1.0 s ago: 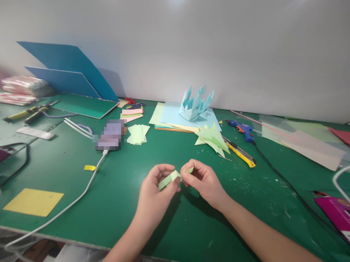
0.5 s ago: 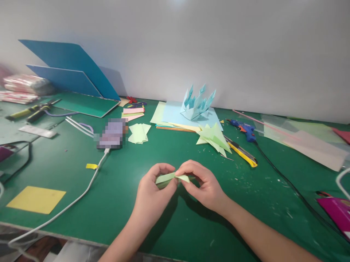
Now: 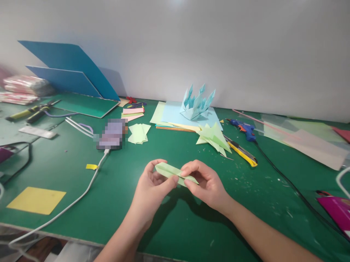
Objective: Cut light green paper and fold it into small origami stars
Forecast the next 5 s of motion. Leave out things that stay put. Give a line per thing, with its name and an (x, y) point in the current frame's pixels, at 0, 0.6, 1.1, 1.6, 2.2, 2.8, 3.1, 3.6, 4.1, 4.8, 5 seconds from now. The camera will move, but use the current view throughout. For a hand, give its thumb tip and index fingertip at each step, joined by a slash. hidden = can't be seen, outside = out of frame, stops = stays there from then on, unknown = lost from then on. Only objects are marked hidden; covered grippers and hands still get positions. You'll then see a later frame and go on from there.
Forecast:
left hand: (180, 176)/(166, 164) (181, 174)/(169, 165) (181, 176)/(167, 167) (180, 172)/(164, 166) (182, 175)/(167, 174) (178, 174)/(168, 174) (178, 172)/(168, 173) (179, 178)/(179, 171) (182, 171)/(178, 180) stops
right hand: (184, 180)/(184, 179) (181, 176)/(188, 175) (181, 177)/(187, 177) (179, 176)/(189, 183) (179, 176)/(190, 182) (173, 184)/(183, 186) (176, 186)/(183, 188) (183, 175)/(182, 164) (183, 176)/(182, 172) (179, 178)/(181, 176) (180, 179)/(182, 176)

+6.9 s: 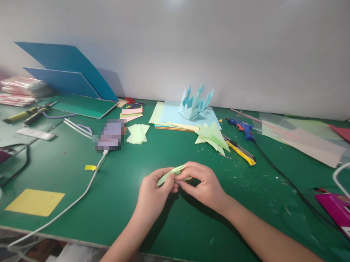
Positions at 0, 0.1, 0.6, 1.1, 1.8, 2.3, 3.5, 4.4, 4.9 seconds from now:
right hand: (178, 179)/(177, 186) (177, 179)/(177, 186) (178, 179)/(178, 184) (181, 175)/(180, 171) (179, 180)/(176, 172) (183, 180)/(176, 177) (183, 178)/(176, 173) (177, 179)/(175, 176) (176, 178)/(174, 173)

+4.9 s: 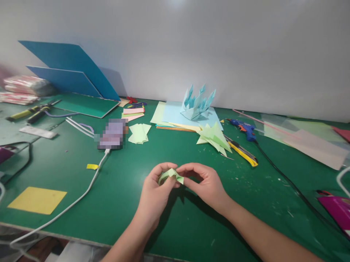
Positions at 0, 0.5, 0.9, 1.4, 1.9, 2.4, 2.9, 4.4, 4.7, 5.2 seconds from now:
left hand: (178, 173)/(176, 169) (181, 175)/(182, 169) (183, 176)/(184, 172) (183, 173)/(177, 172) (180, 179)/(180, 174) (183, 180)/(181, 173) (180, 176)/(167, 162) (184, 176)/(171, 167) (184, 178)/(176, 170) (183, 177)/(175, 170)
right hand: (178, 178)/(176, 173) (180, 176)/(182, 176) (183, 175)/(187, 179) (184, 170)/(187, 180) (185, 176)/(179, 176) (186, 176)/(185, 182) (182, 172)/(190, 172) (181, 174)/(179, 169) (181, 174)/(179, 173) (181, 174)/(179, 175)

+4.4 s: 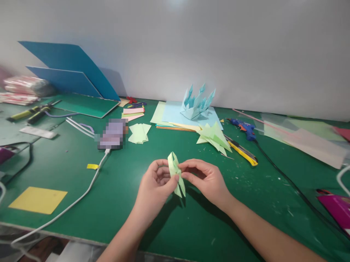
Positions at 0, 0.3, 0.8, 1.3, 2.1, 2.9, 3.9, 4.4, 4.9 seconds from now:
left hand: (184, 176)/(171, 166) (184, 177)/(176, 169) (183, 177)/(175, 170) (182, 176)/(175, 169) (183, 177)/(178, 171) (182, 176)/(178, 168) (177, 171)/(173, 170) (172, 175)/(175, 173) (169, 178)/(174, 182)
right hand: (181, 174)/(179, 169) (181, 173)/(179, 172) (181, 173)/(179, 175) (182, 173)/(179, 176) (182, 172)/(180, 164) (181, 172)/(184, 174) (183, 172)/(183, 176) (183, 173)/(182, 178) (181, 175)/(179, 180)

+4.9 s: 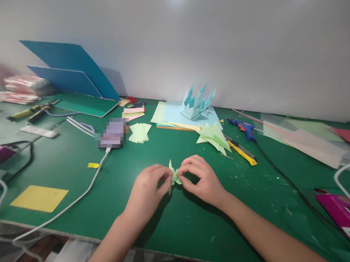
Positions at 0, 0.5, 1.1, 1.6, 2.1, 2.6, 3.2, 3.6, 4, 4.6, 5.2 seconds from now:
light green origami star: (174, 176) (174, 179) (175, 180) (175, 182) (178, 185) (178, 184) (178, 184) (178, 181) (178, 176) (183, 168) (177, 165)
left hand: (169, 177)/(174, 181) (171, 176)/(173, 184) (168, 185)/(174, 181) (169, 181)/(173, 185) (171, 180)/(175, 187) (170, 180)/(177, 183) (172, 181)/(177, 184) (170, 181)/(177, 181) (167, 178)/(171, 182) (176, 169)/(181, 169) (169, 169)/(171, 167)
right hand: (181, 174)/(179, 179) (180, 175)/(178, 179) (180, 177)/(178, 181) (177, 179)/(178, 182) (181, 180)/(181, 184) (181, 180)/(183, 185) (182, 181)/(183, 185) (183, 180)/(184, 183) (182, 176)/(183, 180) (185, 170)/(185, 174) (181, 167)/(180, 171)

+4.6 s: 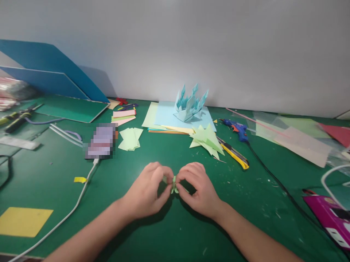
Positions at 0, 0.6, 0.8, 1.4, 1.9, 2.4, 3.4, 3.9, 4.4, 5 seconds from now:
light green origami star: (174, 184) (168, 179) (166, 181) (166, 184) (169, 179) (159, 132) (162, 131) stops
light green paper square: (211, 139) (211, 139) (211, 139) (211, 139) (211, 139) (211, 139) (206, 139) (177, 168) (168, 176) (168, 172)
left hand: (168, 182)/(172, 184) (161, 181)/(163, 179) (160, 180)/(163, 183) (160, 183)/(163, 187) (163, 178)/(163, 181) (159, 173)/(161, 178) (169, 178)/(162, 181) (164, 167)/(162, 168) (169, 169)/(157, 155) (164, 168)/(164, 158)
right hand: (178, 183)/(177, 187) (173, 179)/(172, 184) (171, 179)/(171, 185) (170, 183)/(171, 190) (174, 176)/(174, 182) (164, 131)/(163, 135) (216, 138)/(213, 139) (184, 162)/(180, 163) (179, 174)/(183, 163) (187, 170)/(172, 166)

